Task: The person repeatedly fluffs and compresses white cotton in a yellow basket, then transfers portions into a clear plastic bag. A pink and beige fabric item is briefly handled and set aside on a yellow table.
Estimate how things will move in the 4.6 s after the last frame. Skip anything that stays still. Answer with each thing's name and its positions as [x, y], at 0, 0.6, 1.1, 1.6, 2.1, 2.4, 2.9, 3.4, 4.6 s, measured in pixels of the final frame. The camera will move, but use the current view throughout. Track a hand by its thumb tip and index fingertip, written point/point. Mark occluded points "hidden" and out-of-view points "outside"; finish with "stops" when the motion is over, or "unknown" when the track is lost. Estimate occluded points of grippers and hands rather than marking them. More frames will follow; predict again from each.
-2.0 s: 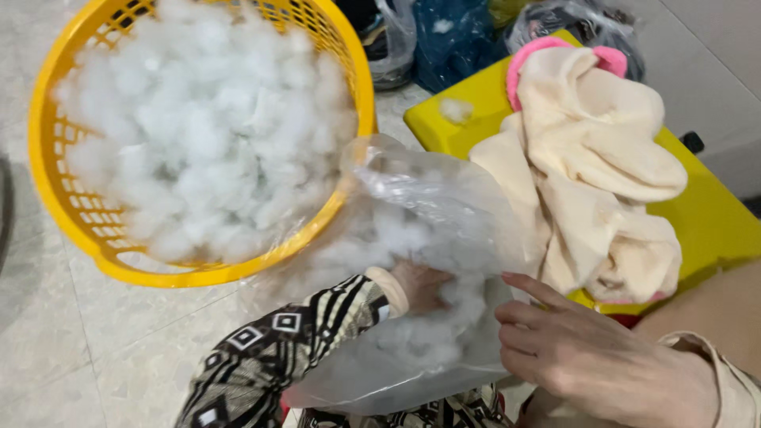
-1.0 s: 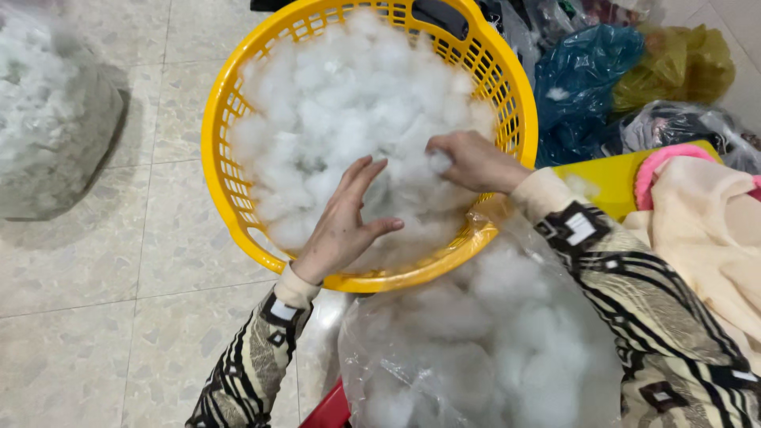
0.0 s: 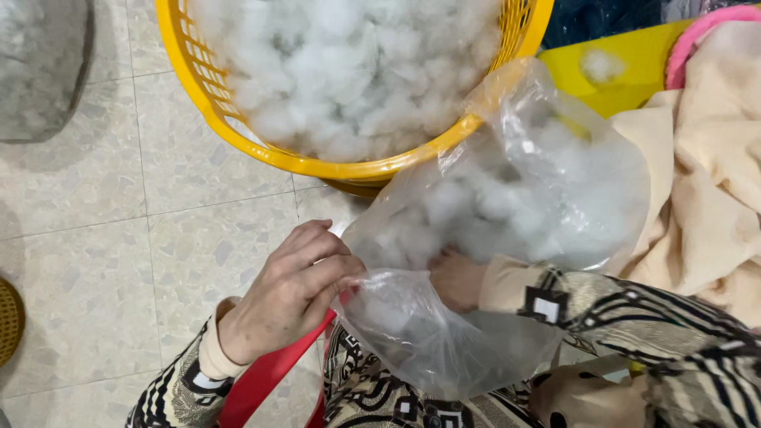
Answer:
clear plastic bag of cotton: [493, 238] [477, 254] [477, 254] [477, 254] [495, 257] [448, 210] [448, 210] [448, 210] [488, 225]
handful of white cotton: hidden hidden [336, 65] [498, 162] [498, 206] hidden hidden hidden hidden
handful of white cotton: hidden hidden hidden hidden hidden hidden [384, 24] [395, 42] [492, 179]
left hand: [344, 283]/[357, 273] [337, 148]/[331, 118] [325, 85]/[320, 73] [459, 231]/[474, 186] [475, 275]/[506, 236] [415, 199]/[451, 165] [367, 128]/[350, 64] [412, 83]/outside [487, 214]/[507, 172]
right hand: [440, 275]/[404, 237] [494, 263]/[437, 234] [373, 98]/[346, 11] [531, 174]/[505, 169] [520, 254]/[523, 234] [552, 238]/[535, 201] [394, 43]/outside [406, 88]/[408, 44] [582, 200]/[583, 145]

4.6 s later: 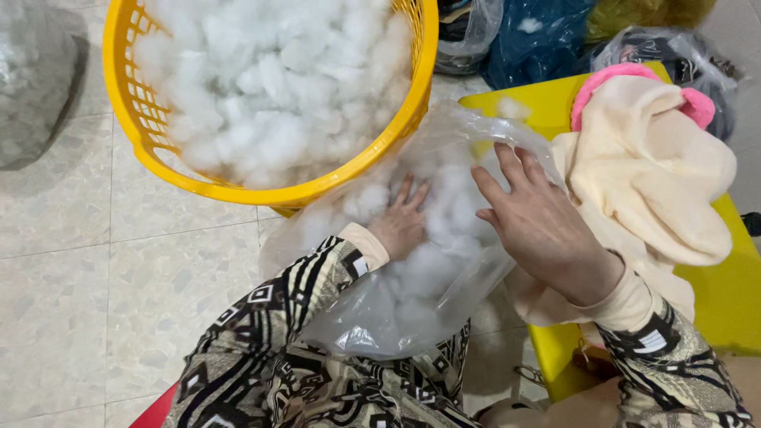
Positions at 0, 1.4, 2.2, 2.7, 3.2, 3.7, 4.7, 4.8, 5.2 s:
clear plastic bag of cotton: [416, 244] [402, 236] [385, 264] [385, 264] [385, 264] [411, 265] [400, 259] stops
handful of white cotton: hidden hidden hidden [304, 72] [336, 104] [470, 221] hidden hidden hidden
handful of white cotton: hidden hidden hidden hidden hidden hidden [315, 68] [309, 72] [460, 194]
left hand: [423, 235]/[439, 196] [342, 315]/[360, 232] [308, 173]/[306, 124] [323, 100]/[323, 91] [354, 119]/[350, 108] [460, 265]/[501, 213] [304, 96]/[309, 78] [298, 90]/[302, 66] [441, 214]/[447, 190]
right hand: [479, 214]/[474, 166] [395, 262]/[377, 220] [403, 256]/[364, 231] [386, 201]/[349, 133] [494, 185]/[480, 119] [494, 190]/[475, 135] [386, 126]/[373, 80] [383, 124]/[373, 74] [496, 104]/[496, 41]

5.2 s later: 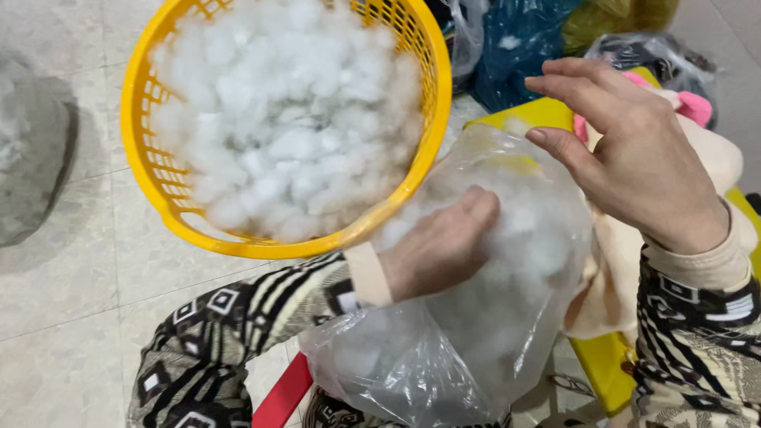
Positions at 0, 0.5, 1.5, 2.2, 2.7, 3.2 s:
clear plastic bag of cotton: [458, 285] [442, 270] [404, 267] [411, 262] [421, 256] [419, 283]
handful of white cotton: [495, 224] [478, 223] hidden hidden hidden hidden
handful of white cotton: hidden hidden [348, 80] [387, 235] [371, 287] hidden
left hand: [476, 244]/[481, 221] [487, 276]/[488, 227] [361, 285]/[361, 225] [310, 301]/[322, 293] [298, 373]/[317, 350] [233, 243]/[215, 207]
right hand: [533, 144]/[529, 88] [521, 202]/[509, 152] [328, 97]/[328, 79] [432, 248]/[391, 237] [406, 309]/[359, 286] [320, 211]/[286, 202]

